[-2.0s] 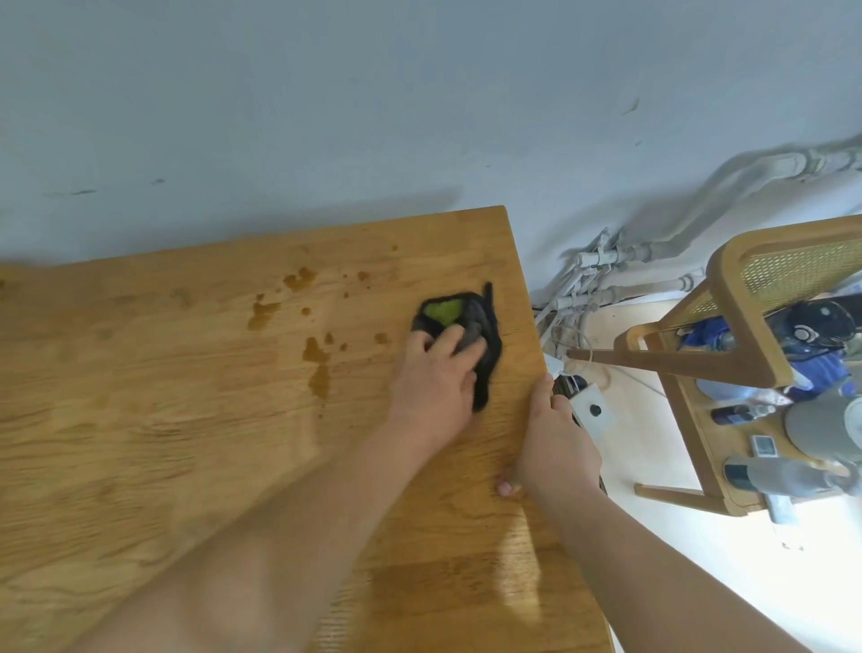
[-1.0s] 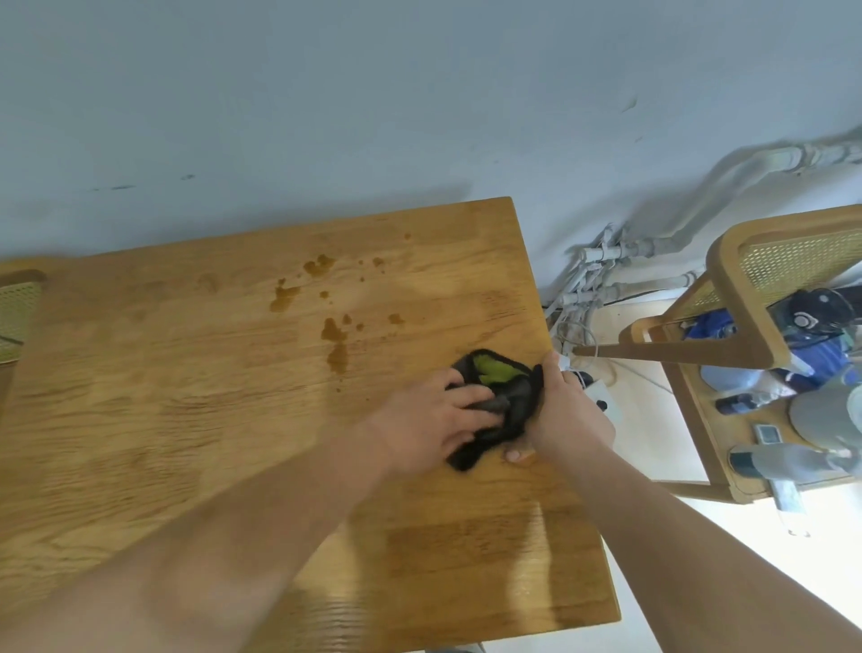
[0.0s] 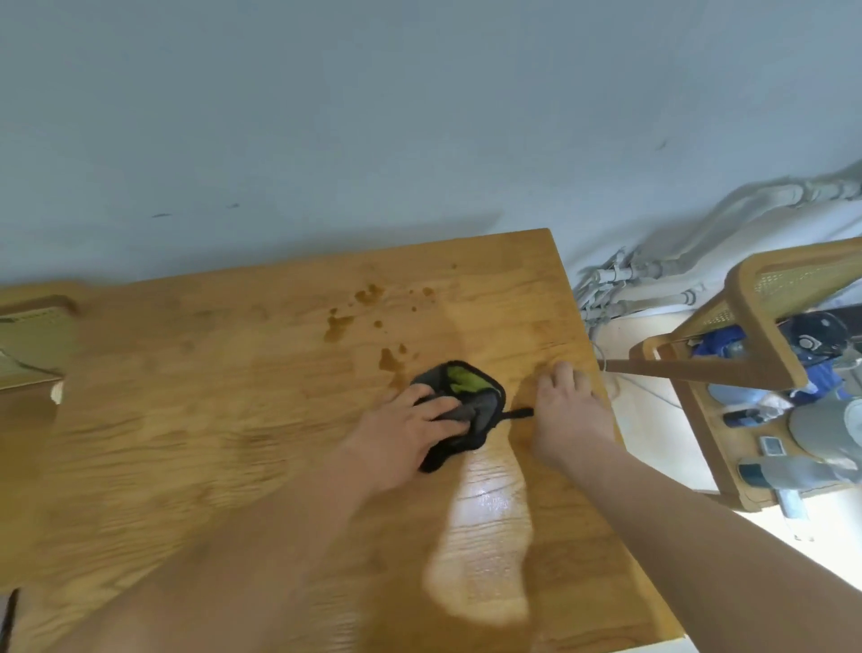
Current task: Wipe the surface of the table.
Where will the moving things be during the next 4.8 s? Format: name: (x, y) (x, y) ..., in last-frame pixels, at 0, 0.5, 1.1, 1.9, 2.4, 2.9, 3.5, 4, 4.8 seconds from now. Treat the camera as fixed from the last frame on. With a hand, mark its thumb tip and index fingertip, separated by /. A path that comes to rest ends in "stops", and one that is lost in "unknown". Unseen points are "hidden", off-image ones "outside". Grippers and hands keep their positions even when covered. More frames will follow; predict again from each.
dark gray and green cleaning cloth: (457, 405) (363, 358) (399, 400) (293, 339) (324, 297) (396, 315) (440, 302) (444, 244) (527, 243)
left hand: (429, 436)/(464, 416) (358, 390)/(378, 360) (392, 441)/(412, 423) (326, 357)/(306, 337) (345, 321)/(342, 301) (413, 344)/(415, 320) (433, 323)/(446, 308) (454, 259)/(457, 239) (524, 261)/(537, 248)
right hand: (540, 433)/(547, 372) (450, 425)/(449, 330) (456, 420)/(454, 323) (460, 415)/(456, 321) (456, 416)/(454, 319) (451, 418)/(453, 321) (527, 357)/(512, 269) (529, 354)/(513, 267) (563, 347)/(576, 310)

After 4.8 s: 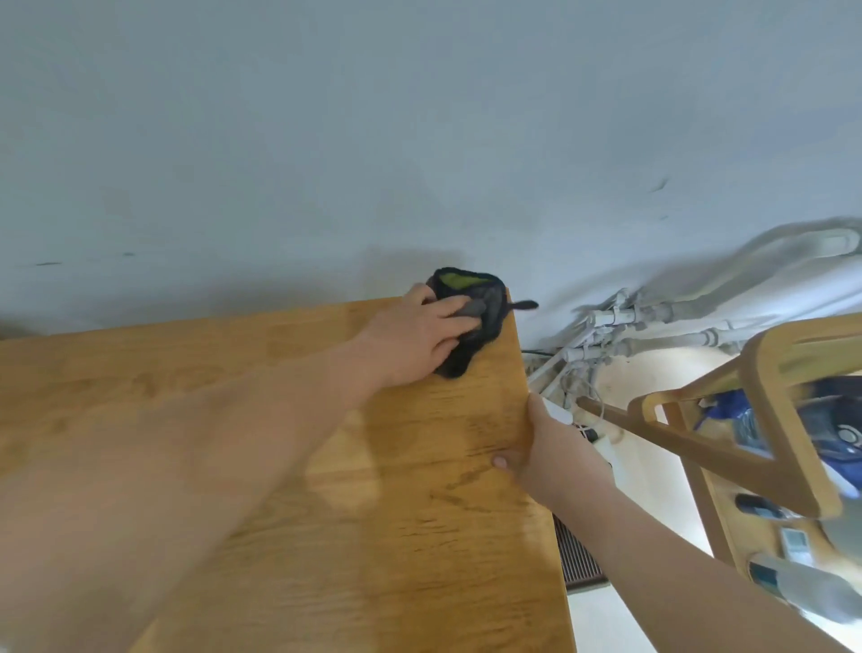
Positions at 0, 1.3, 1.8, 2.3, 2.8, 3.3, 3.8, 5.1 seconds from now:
dark gray and green cleaning cloth: (466, 311) (536, 582) outside outside outside outside outside outside
left hand: (459, 336)/(481, 316) (519, 641)/(555, 606) outside outside outside outside outside outside
right hand: (498, 454)/(526, 399) (618, 635)/outside outside outside outside outside outside outside

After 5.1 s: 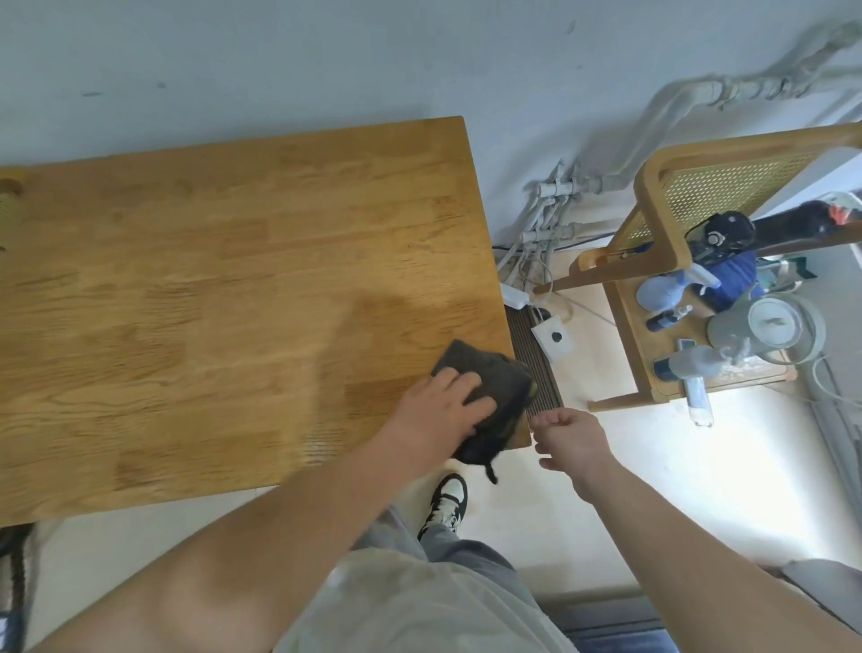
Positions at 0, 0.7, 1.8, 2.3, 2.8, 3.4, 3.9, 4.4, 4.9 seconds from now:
dark gray and green cleaning cloth: (482, 399) (417, 358) (455, 266) (442, 204) (425, 147) (445, 136) (396, 246) (446, 361) (478, 375)
left hand: (473, 424)/(489, 396) (432, 373)/(429, 352) (457, 277)/(467, 267) (446, 212)/(459, 197) (418, 152)/(431, 142) (441, 138)/(454, 131) (387, 261)/(401, 249) (434, 377)/(452, 365) (483, 395)/(491, 376)
right hand: (537, 429)/(534, 433) (530, 389)/(529, 407) (500, 235)/(502, 232) (476, 217)/(484, 203) (464, 201)/(471, 188) (456, 203)/(475, 194) (453, 209)/(466, 206) (505, 357)/(503, 367) (535, 409)/(530, 420)

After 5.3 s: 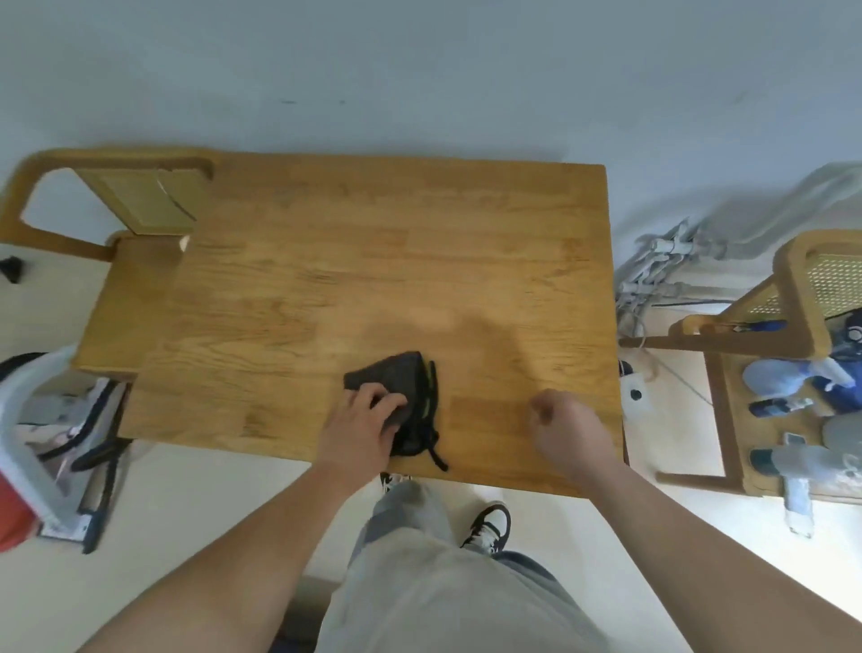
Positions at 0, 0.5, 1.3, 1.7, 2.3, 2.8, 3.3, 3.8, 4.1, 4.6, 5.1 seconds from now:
dark gray and green cleaning cloth: (396, 400) (414, 366) (387, 406) (424, 338) (450, 254) (458, 179) (368, 215) (305, 346) (235, 398) (195, 346) (191, 315)
left hand: (392, 421)/(397, 399) (400, 396)/(420, 368) (335, 360)/(355, 321) (309, 305)/(329, 267) (340, 246)/(336, 211) (333, 251)/(335, 206) (310, 242)/(321, 207) (242, 316)/(262, 304) (194, 339)/(212, 326) (123, 342)/(138, 327) (138, 296)/(152, 278)
right hand: (539, 412)/(531, 404) (434, 405)/(433, 385) (348, 419)/(377, 423) (406, 317)/(435, 327) (428, 241)/(454, 245) (439, 164)/(466, 168) (343, 208)/(367, 204) (283, 339)/(309, 343) (214, 392)/(236, 397) (171, 349)/(197, 339) (159, 322)/(185, 313)

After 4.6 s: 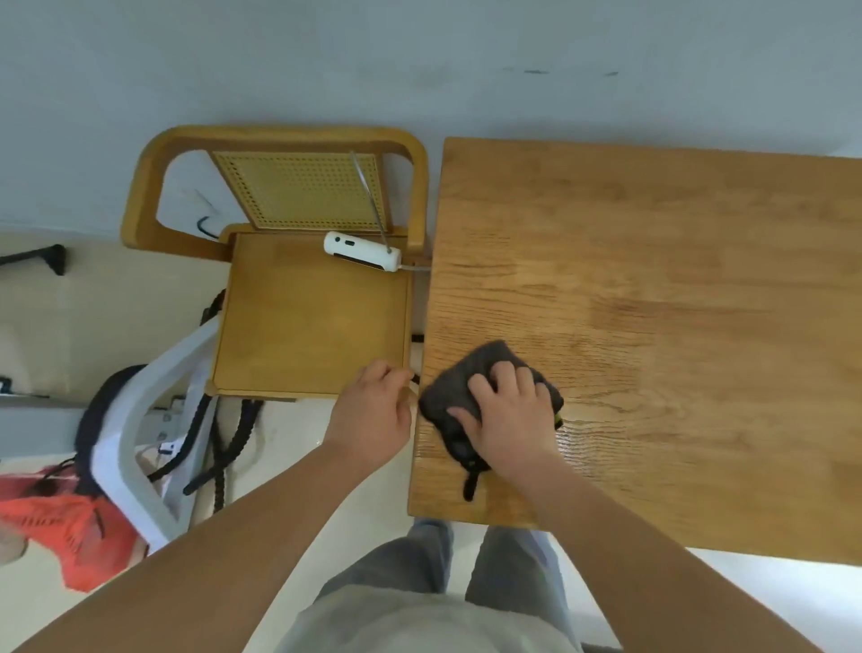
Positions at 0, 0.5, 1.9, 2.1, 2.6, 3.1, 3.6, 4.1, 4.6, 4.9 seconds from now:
dark gray and green cleaning cloth: (488, 401) (473, 361) (509, 319) (462, 362) (435, 413) (430, 465) (438, 436) (450, 313) (461, 183) (489, 146)
left hand: (404, 401)/(412, 379) (412, 340)/(415, 314) (465, 376)/(466, 337) (434, 421)/(426, 382) (435, 401)/(409, 416) (420, 457)/(408, 431) (430, 437)/(401, 407) (443, 303)/(414, 285) (462, 177)/(436, 147) (486, 130)/(479, 136)
right hand: (460, 406)/(483, 390) (437, 371)/(458, 356) (477, 316)/(497, 308) (430, 355)/(451, 352) (444, 364)/(446, 359) (455, 403)/(454, 363) (520, 363)/(514, 321) (517, 255)/(518, 197) (547, 219)/(541, 149) (547, 218)/(543, 146)

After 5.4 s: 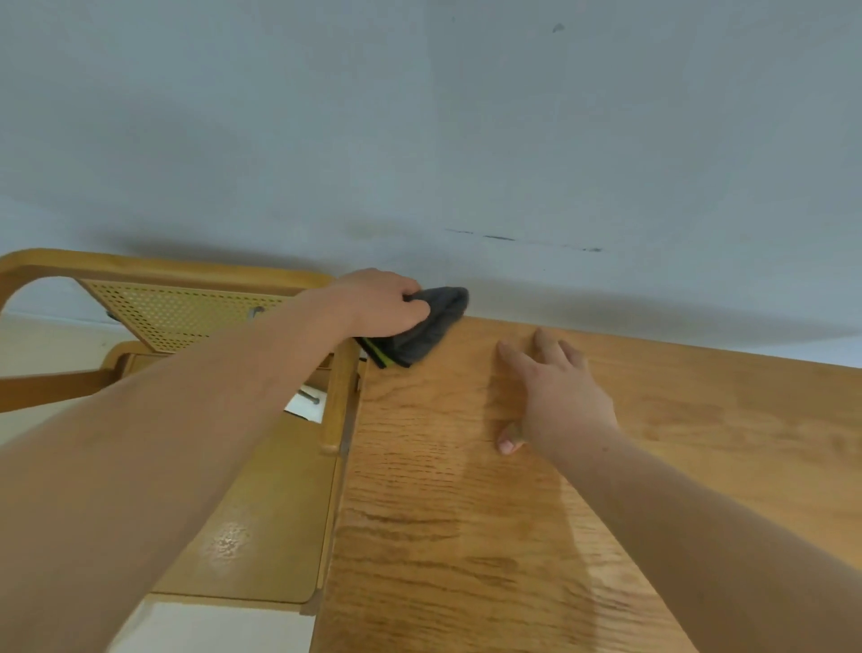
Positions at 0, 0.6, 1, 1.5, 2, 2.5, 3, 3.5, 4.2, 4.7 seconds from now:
dark gray and green cleaning cloth: (418, 324) (488, 336) (620, 357) (772, 378) (755, 369) (742, 372) (825, 382) outside outside outside
left hand: (422, 306)/(415, 317) (498, 315)/(491, 321) (631, 340)/(617, 335) (797, 364)/(766, 365) (774, 338)/(744, 361) (754, 353)/(728, 356) (843, 365)/(809, 361) outside outside outside
right hand: (503, 445)/(506, 330) (647, 438)/(660, 348) (660, 448)/(677, 367) outside outside outside outside outside outside outside

